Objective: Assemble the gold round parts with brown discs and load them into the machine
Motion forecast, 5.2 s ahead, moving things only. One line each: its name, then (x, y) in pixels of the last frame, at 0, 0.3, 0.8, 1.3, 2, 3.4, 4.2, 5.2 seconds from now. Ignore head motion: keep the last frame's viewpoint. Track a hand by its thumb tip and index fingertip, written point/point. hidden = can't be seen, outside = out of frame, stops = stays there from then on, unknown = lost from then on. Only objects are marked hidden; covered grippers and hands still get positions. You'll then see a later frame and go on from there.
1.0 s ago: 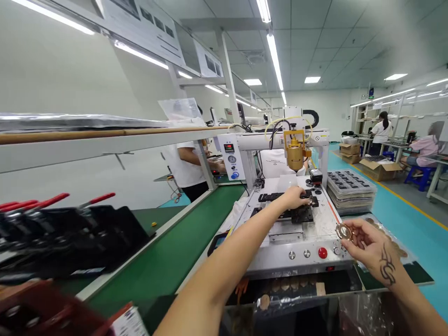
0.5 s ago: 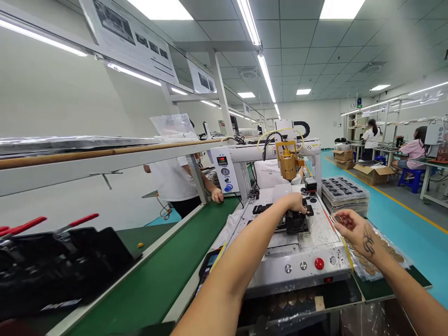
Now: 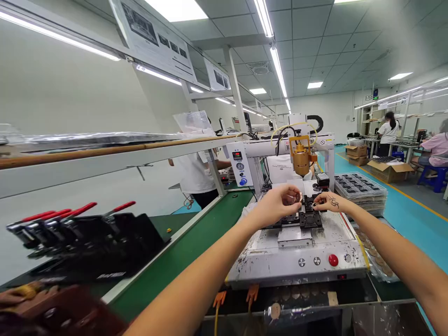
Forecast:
gold round part: (299, 197) (274, 220) (249, 296) (274, 325) (275, 335) outside outside outside
left hand: (301, 205)/(301, 197) (275, 229)/(277, 216) (250, 308)/(252, 285) outside/(274, 331) outside outside outside outside
right hand: (312, 205)/(315, 205) (311, 205)/(314, 205) (348, 245)/(356, 241) (282, 312)/(277, 312) outside outside outside outside

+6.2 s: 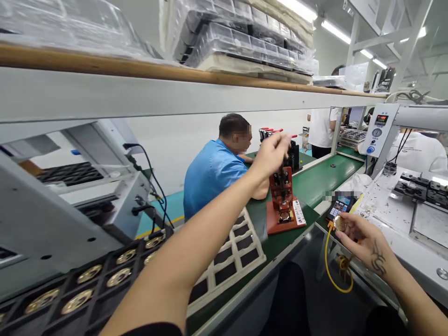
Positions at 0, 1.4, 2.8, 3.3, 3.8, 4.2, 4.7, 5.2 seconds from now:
gold round part: (339, 224) (284, 217) stops
gold round part: (285, 217) (230, 221) outside outside outside hidden hidden hidden
gold round part: (200, 229) (200, 229) (200, 229) (200, 229) (251, 212) (358, 245) outside outside
red-handled press lever: (283, 143) (285, 183) stops
left hand: (292, 139)/(286, 152) (239, 221)/(242, 220) (32, 321)/(25, 326) (180, 236)/(178, 233) (245, 216)/(245, 217) (358, 247)/(366, 251) outside outside
right hand: (338, 233)/(337, 219) (284, 221)/(283, 215) unknown

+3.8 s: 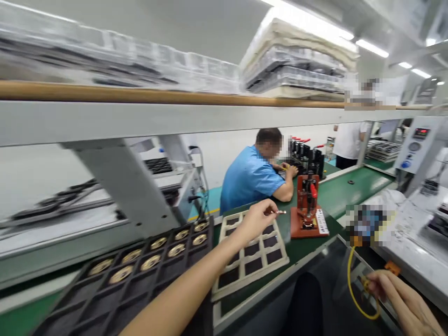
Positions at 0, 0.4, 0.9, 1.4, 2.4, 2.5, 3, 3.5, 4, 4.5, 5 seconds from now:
gold round part: (280, 212) (398, 262) outside hidden outside outside outside outside stops
left hand: (276, 214)/(276, 215) (392, 261)/(401, 268) outside outside outside outside outside outside outside outside outside

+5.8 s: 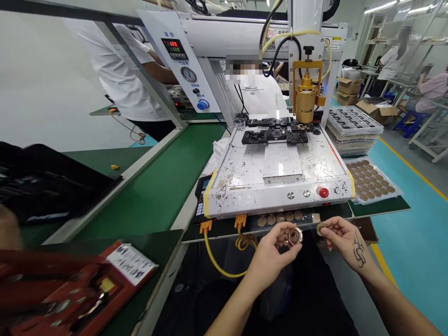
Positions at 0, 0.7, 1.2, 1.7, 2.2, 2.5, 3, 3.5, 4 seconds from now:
gold round part: (294, 237) (272, 263) (274, 268) (279, 268) (272, 263) (264, 271) (232, 304) (160, 331) outside
brown disc: (320, 230) (301, 251) (283, 264) (285, 264) (279, 255) (272, 261) (252, 280) (212, 269) (150, 273)
left hand: (300, 245)/(296, 230) (273, 258)/(281, 240) (274, 267)/(283, 243) (284, 269)/(288, 245) (275, 266)/(271, 237) (274, 271)/(275, 269) (250, 298)/(249, 285) outside unknown
right hand: (321, 229)/(321, 228) (301, 243)/(308, 255) (286, 256)/(293, 265) (288, 256)/(296, 266) (282, 259)/(284, 260) (273, 262)/(275, 257) (262, 288)/(243, 277) (220, 279)/(205, 267) (150, 286)/(142, 273)

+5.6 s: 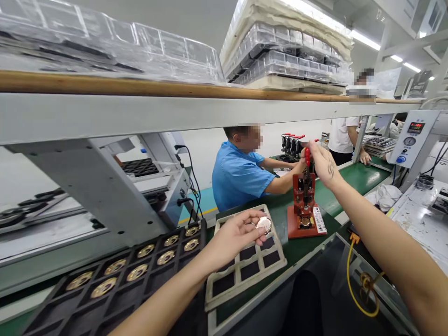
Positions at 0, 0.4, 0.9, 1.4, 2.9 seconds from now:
gold round part: (264, 225) (281, 239) (314, 252) (309, 260) (91, 301)
brown disc: (264, 224) (281, 239) (313, 252) (308, 260) hidden
red-handled press lever: (307, 155) (311, 191) stops
left hand: (270, 230)/(267, 217) (287, 246)/(284, 230) (317, 258)/(313, 240) (308, 263)/(302, 257) (150, 266)/(147, 264)
right hand: (311, 145)/(299, 154) (310, 213)/(305, 198) (318, 248)/(310, 250) (314, 256)/(307, 259) (347, 299)/(341, 291)

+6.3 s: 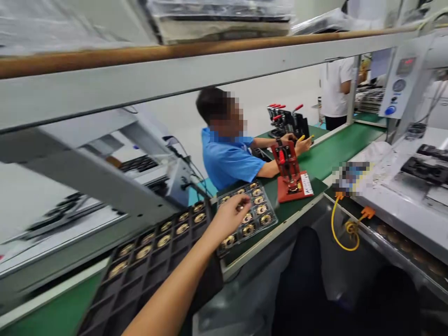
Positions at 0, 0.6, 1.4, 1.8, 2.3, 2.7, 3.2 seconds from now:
gold round part: (266, 219) (261, 214) (417, 239) outside outside outside outside
left hand: (251, 205)/(252, 203) (268, 215)/(265, 219) (404, 234)/(421, 239) outside outside outside outside

